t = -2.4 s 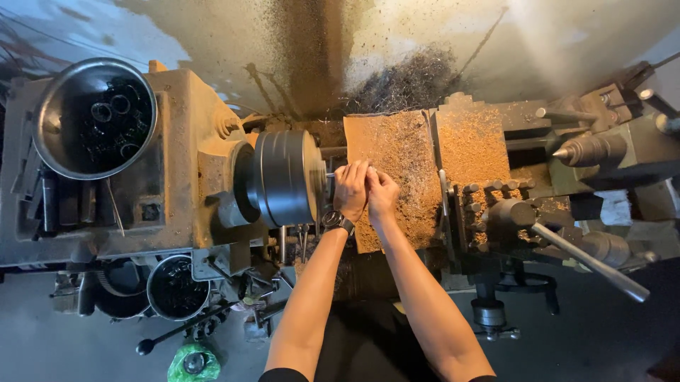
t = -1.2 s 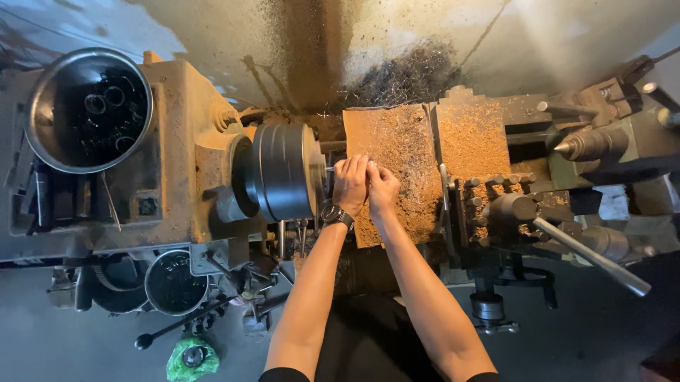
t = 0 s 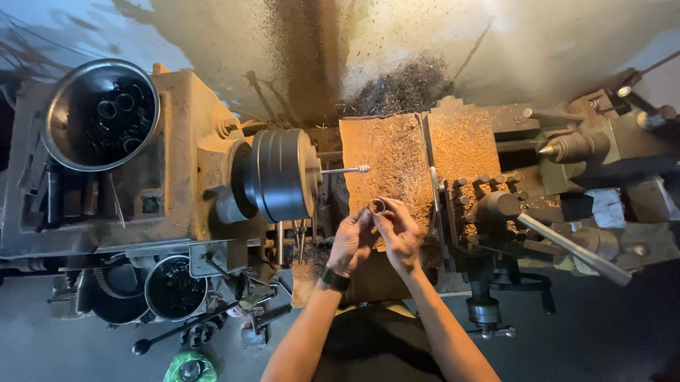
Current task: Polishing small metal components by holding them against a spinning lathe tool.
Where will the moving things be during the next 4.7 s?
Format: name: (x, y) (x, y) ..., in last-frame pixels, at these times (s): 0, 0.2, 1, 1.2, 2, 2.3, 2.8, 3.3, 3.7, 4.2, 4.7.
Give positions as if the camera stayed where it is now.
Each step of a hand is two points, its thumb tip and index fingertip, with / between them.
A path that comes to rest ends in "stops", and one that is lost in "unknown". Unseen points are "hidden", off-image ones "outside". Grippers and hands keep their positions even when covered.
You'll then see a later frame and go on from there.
small metal ring: (377, 206) (377, 203) (366, 167) stops
left hand: (364, 210)/(376, 207) (373, 210)/(373, 204) (362, 170)/(360, 160) stops
right hand: (378, 217)/(379, 199) (383, 208)/(381, 197) (368, 170)/(366, 162) (366, 167)/(361, 167) (366, 167)/(360, 168) (368, 169)/(364, 166) (368, 168)/(363, 167) (366, 167)/(359, 173) (366, 167)/(360, 171) (366, 167)/(360, 173) (368, 167)/(362, 168)

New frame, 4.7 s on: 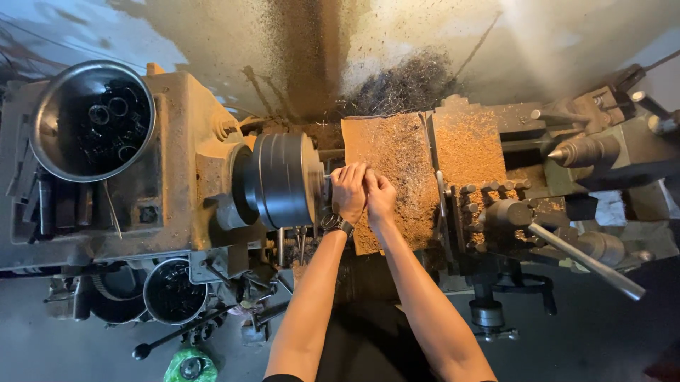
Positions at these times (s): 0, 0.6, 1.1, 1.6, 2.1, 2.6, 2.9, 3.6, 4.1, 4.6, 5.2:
small metal ring: (368, 171) (369, 171) (367, 171) (367, 171) (368, 171) (369, 171) (364, 175) (386, 228) (42, 122) hidden hidden
left hand: (364, 172)/(363, 163) (365, 174)/(365, 163) (364, 172)/(364, 160) (363, 171)/(363, 162) (363, 171)/(363, 162) (365, 175)/(364, 163) (356, 182)/(358, 161) (380, 234)/(384, 224) (55, 129)/(43, 131) outside (194, 289)/(191, 288)
right hand: (371, 171)/(364, 172) (370, 171)/(363, 173) (369, 171)/(363, 176) (368, 170)/(362, 174) (370, 172)/(366, 169) (370, 173)/(365, 172) (373, 166)/(368, 181) (384, 236)/(395, 213) (363, 268)/(361, 246) (265, 305)/(258, 291) (239, 348)/(234, 332)

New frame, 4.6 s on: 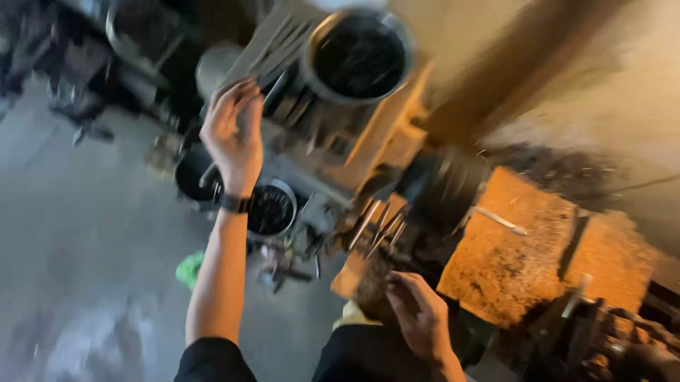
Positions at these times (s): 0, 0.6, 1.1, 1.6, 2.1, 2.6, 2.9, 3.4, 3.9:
small metal ring: hidden hidden (315, 275) (465, 309) (507, 312) (514, 235) (516, 232) stops
left hand: (256, 99)/(251, 87) (278, 224)/(275, 221) (311, 279)/(314, 274) (456, 316)/(459, 288) (498, 316)/(499, 295) (506, 244)/(522, 219) (512, 233)/(525, 224) (523, 234)/(529, 225) (518, 231)/(524, 221)
right hand: (394, 290)/(397, 274) (329, 304)/(330, 288) (372, 298)/(373, 281) (466, 336)/(477, 303) (504, 323)/(510, 307) (520, 236)/(513, 230) (513, 235)/(508, 228) (516, 235)/(510, 228) (514, 230)/(504, 228)

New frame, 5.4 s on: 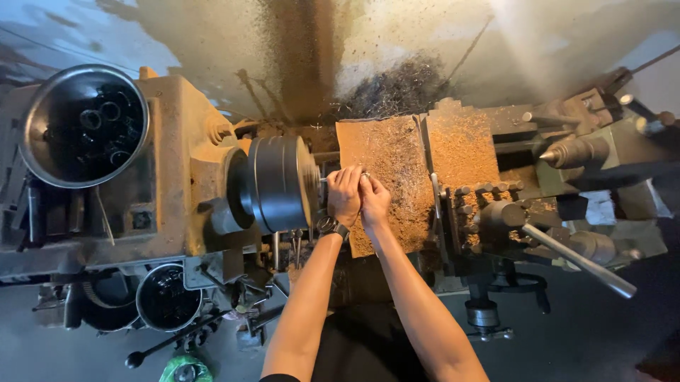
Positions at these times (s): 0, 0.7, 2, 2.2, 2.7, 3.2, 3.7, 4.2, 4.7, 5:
small metal ring: (363, 175) (363, 172) (363, 173) (364, 172) (363, 174) (363, 175) (365, 175) (367, 174) (386, 195) (384, 219)
left hand: (361, 176)/(360, 166) (361, 174)/(360, 164) (361, 175)/(360, 165) (361, 176)/(360, 164) (361, 177)/(360, 165) (361, 176)/(362, 165) (361, 177)/(361, 165) (362, 177)/(361, 164) (370, 218)/(374, 212) (368, 225)/(381, 225)
right hand: (365, 176)/(360, 174) (365, 173)/(360, 180) (365, 174)/(360, 175) (365, 174)/(360, 173) (365, 174)/(361, 178) (366, 174)/(362, 179) (367, 175)/(363, 173) (365, 174)/(361, 175) (379, 199)/(388, 186) (382, 227)/(391, 208)

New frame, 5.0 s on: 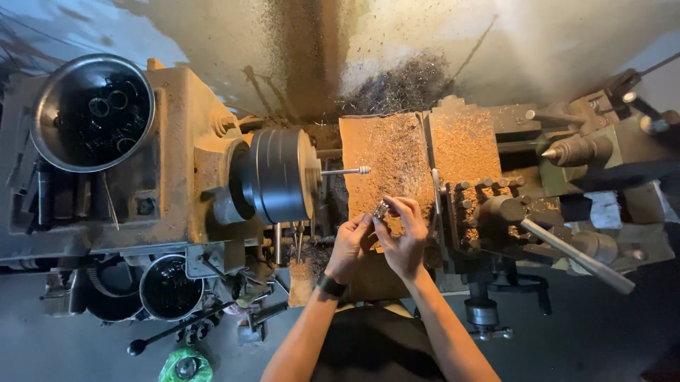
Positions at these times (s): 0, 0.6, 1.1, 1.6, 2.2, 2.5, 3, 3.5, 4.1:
small metal ring: (381, 209) (376, 211) (364, 170) stops
left hand: (366, 216)/(379, 217) (372, 217)/(372, 208) (363, 181)/(358, 158) (360, 168)/(358, 157) stops
right hand: (379, 216)/(388, 197) (383, 218)/(380, 205) (367, 171)/(365, 168) (365, 167)/(360, 169) (368, 168)/(362, 166) (365, 166)/(359, 173) (366, 167)/(358, 172) (367, 169)/(360, 168) (367, 167)/(361, 166)

